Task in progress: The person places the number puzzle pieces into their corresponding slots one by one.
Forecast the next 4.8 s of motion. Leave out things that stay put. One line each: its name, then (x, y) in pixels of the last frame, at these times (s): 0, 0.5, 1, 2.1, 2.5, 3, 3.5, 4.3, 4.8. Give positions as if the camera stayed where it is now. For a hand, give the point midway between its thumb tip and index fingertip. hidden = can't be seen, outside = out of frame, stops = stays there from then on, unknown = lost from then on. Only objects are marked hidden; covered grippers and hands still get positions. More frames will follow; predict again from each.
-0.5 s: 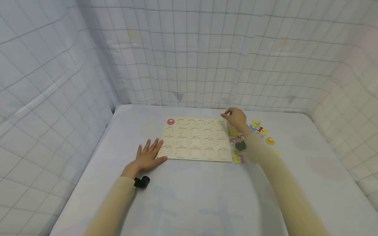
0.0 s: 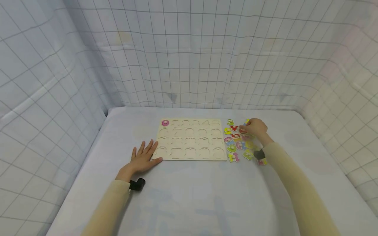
orange-red number 1 piece: (243, 130) (243, 133) (243, 130) (195, 124) (180, 124) (176, 124) stops
right hand: (237, 128) (238, 131) (238, 129) (189, 122) (174, 123) (170, 123) (169, 123) (169, 124) (182, 120)

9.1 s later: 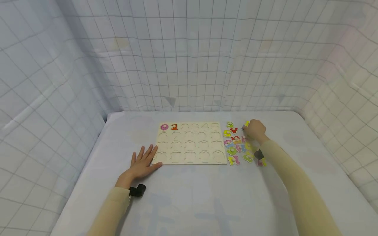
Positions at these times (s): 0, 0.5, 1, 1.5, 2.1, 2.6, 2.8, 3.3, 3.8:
blue number 2 piece: (245, 127) (237, 125) (204, 127) (188, 128) (184, 127) stops
right hand: (240, 130) (233, 126) (199, 126) (183, 126) (179, 126) (179, 126) (179, 126) (186, 122) (217, 121)

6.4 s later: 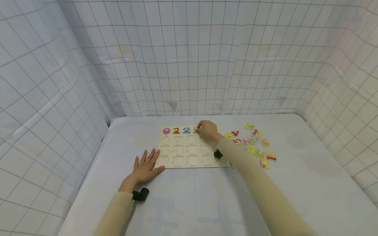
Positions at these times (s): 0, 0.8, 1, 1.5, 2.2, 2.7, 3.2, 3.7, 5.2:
red number 4 piece: (235, 133) (235, 133) (235, 133) (235, 133) (235, 133) (223, 128) (208, 130) stops
right hand: (190, 130) (200, 127) (212, 125) (229, 131) (229, 133) (217, 129) (201, 130) (199, 130) (217, 128)

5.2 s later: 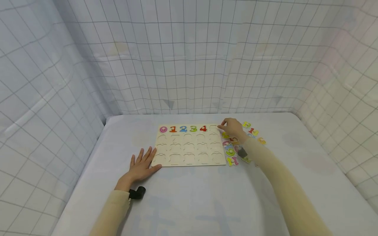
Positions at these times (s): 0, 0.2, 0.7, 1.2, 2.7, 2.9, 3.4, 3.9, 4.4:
yellow number 5 piece: (225, 136) (225, 136) (226, 135) (224, 133) (213, 128) stops
right hand: (213, 127) (217, 129) (219, 135) (218, 132) (207, 128) (207, 128) (208, 128) (234, 129) (253, 138)

